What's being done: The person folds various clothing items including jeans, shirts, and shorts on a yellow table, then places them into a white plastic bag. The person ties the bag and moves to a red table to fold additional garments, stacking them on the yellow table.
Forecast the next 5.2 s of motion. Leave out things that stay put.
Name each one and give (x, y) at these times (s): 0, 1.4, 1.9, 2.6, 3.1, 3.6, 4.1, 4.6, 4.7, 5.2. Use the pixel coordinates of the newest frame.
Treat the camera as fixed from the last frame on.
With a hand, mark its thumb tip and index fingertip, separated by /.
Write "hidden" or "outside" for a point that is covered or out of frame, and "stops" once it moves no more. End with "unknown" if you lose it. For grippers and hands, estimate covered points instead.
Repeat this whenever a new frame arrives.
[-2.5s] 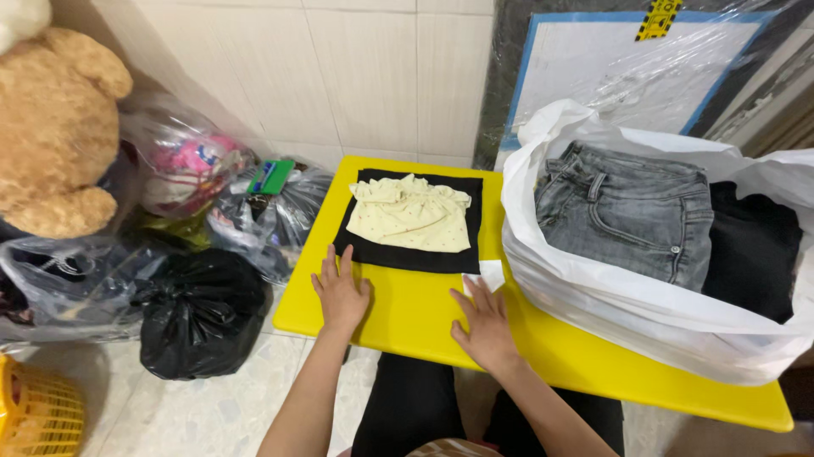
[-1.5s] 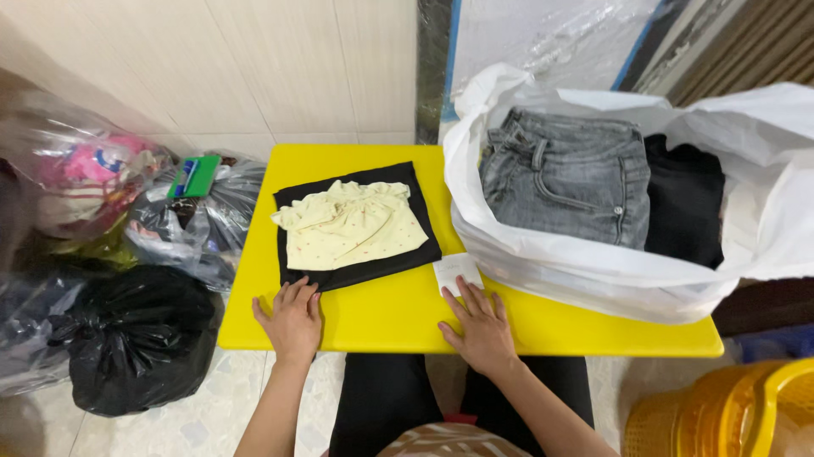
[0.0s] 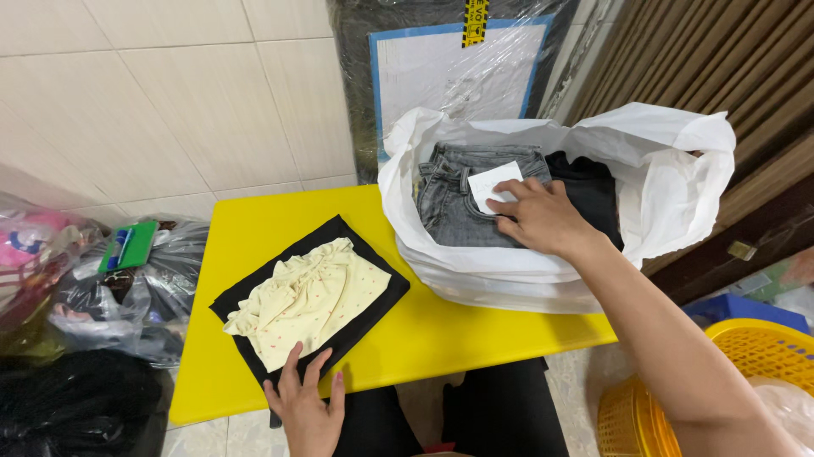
cream ruffled top: (309, 302) (309, 302) (309, 302) (310, 301) (312, 299) (299, 311) (309, 318) (306, 332) (303, 329) (320, 319)
folded black garment: (312, 308) (312, 308) (312, 308) (319, 310) (321, 307) (305, 321) (315, 327) (306, 341) (306, 338) (318, 341)
left hand: (338, 374)/(326, 353) (470, 213)/(472, 209) (487, 219)/(490, 195) (301, 372)/(242, 360) (288, 358)/(268, 359) (250, 340)/(221, 350) (266, 340)/(248, 327) (246, 328)/(227, 306) (241, 321)/(227, 297) (263, 284)/(257, 252)
right hand: (501, 225)/(492, 208) (498, 189)/(498, 184) (503, 198)/(502, 179) (371, 341)/(365, 298) (374, 339)/(374, 294) (356, 302)/(386, 261) (367, 304)/(378, 282) (364, 344)/(372, 324) (368, 329)/(382, 309) (302, 300)/(260, 243)

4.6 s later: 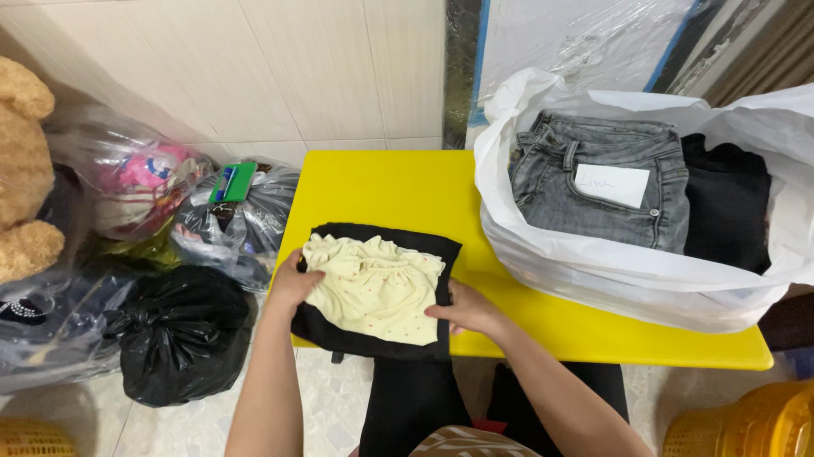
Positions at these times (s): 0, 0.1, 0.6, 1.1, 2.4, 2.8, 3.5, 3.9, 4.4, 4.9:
cream ruffled top: (375, 287) (373, 284) (389, 277) (393, 270) hidden hidden hidden (812, 209) (799, 208) (786, 208)
folded black garment: (374, 296) (374, 293) (385, 298) (393, 293) (420, 290) (427, 303) (677, 128) (737, 221) (705, 204) (747, 192)
left hand: (322, 273)/(308, 250) (318, 266)/(309, 242) (341, 235)/(339, 204) (337, 253)/(329, 232) (404, 314)/(362, 268) (397, 319)/(389, 297) (603, 193)/(596, 162) (715, 256)/(694, 200) (736, 279)/(708, 222) (739, 274)/(764, 197)
right hand: (429, 310)/(439, 291) (436, 297)/(451, 279) (375, 256)/(343, 195) (381, 237)/(366, 209) (422, 268)/(463, 224) (441, 294)/(447, 252) (763, 157)/outside (735, 176)/(735, 150) (692, 163)/(684, 131) (744, 143)/(748, 131)

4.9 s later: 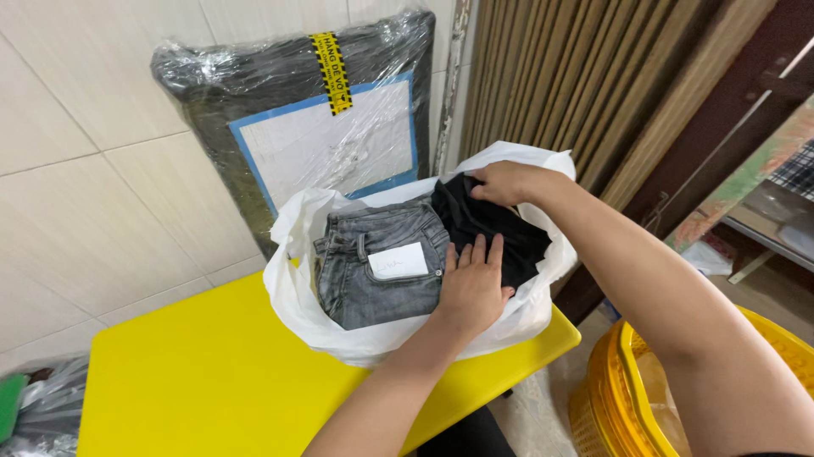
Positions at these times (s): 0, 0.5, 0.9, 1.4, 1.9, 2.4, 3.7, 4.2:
cream ruffled top: (516, 232) (508, 235) (496, 225) (496, 220) (508, 216) (546, 147) (484, 238) (489, 230)
folded black garment: (491, 228) (480, 227) (473, 230) (470, 231) (480, 233) (488, 230) (480, 231) (480, 231)
left hand: (515, 291)/(498, 231) (480, 236)/(480, 219) (452, 227)/(446, 215) (442, 226)/(437, 214) (456, 230)/(454, 209) (550, 288)/(539, 246) (490, 277)/(475, 220) (366, 291)/(316, 238)
right hand: (475, 193)/(476, 182) (502, 191)/(493, 185) (503, 254)/(498, 218) (507, 249)/(493, 230) (533, 207)/(527, 199) (582, 81)/(574, 91) (490, 278)/(485, 232) (559, 252)/(599, 202)

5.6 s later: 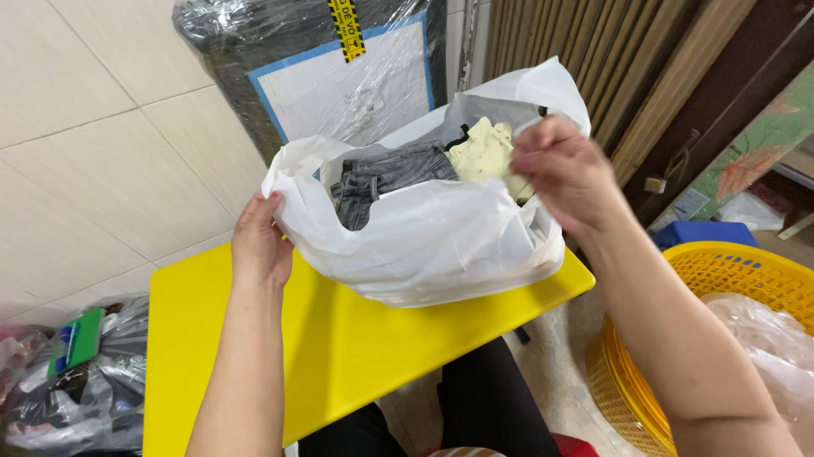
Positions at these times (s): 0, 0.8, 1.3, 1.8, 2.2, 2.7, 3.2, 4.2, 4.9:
white plastic bag: (426, 209) (441, 206) (450, 173) (445, 177) (455, 192) (439, 196) (457, 180) (440, 180) (434, 174)
left hand: (274, 195)/(279, 189) (311, 146)/(302, 156) (233, 15)/(252, 21) outside (353, 23)/(353, 33) (254, 112)/(260, 107) (346, 284)/(331, 264) (395, 329)/(360, 306) (394, 334)/(371, 308)
right hand: (523, 164)/(546, 147) (538, 106)/(558, 83) unknown

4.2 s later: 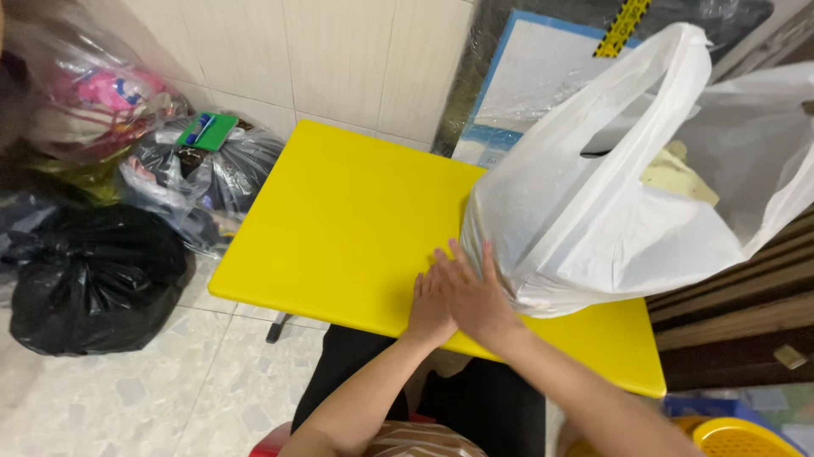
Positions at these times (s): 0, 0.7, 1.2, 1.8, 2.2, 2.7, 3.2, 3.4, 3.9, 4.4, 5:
white plastic bag: (617, 209) (619, 201) (625, 199) (628, 198) (655, 178) (630, 186) (658, 179) (692, 147) (664, 171) (680, 170) (639, 187)
left hand: (468, 301)/(452, 263) (466, 304)/(460, 270) (467, 309)/(452, 268) (541, 216)/(495, 145) (661, 148)/(651, 128) (597, 122)/(598, 144) (631, 147)/(618, 127) (681, 148)/(654, 109) (651, 151)/(630, 160) (661, 116)/(666, 146) (674, 162)/(680, 127)
right hand: (460, 304)/(441, 268) (488, 283)/(481, 233) (488, 270)/(487, 219) (651, 228)/(756, 182) (774, 111)/(786, 101) (718, 164)/(721, 149) (734, 110)/(734, 90) (710, 93)/(705, 68) (707, 106)/(680, 84) (706, 139)/(706, 128) (637, 146)/(609, 162)

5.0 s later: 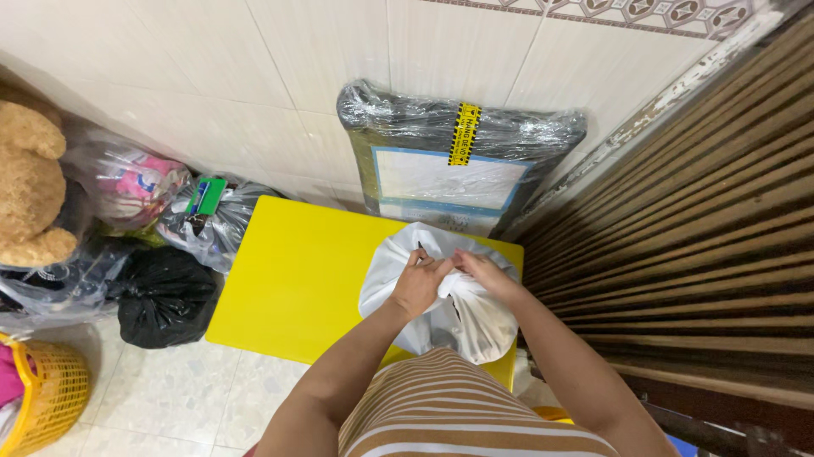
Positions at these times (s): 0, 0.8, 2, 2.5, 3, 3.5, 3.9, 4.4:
left hand: (448, 289)/(453, 265) (435, 291)/(461, 280) (415, 315)/(414, 304) (443, 295)/(436, 264) (443, 283)/(439, 276) (438, 279)/(443, 269) (431, 274)/(432, 266) (428, 277)/(432, 273)
right hand: (461, 249)/(448, 254) (456, 263)/(455, 258) (471, 251)/(473, 249) (448, 285)/(449, 280) (449, 280)/(449, 273) (458, 300)/(460, 301) (446, 302)/(448, 298) (440, 261)/(436, 263)

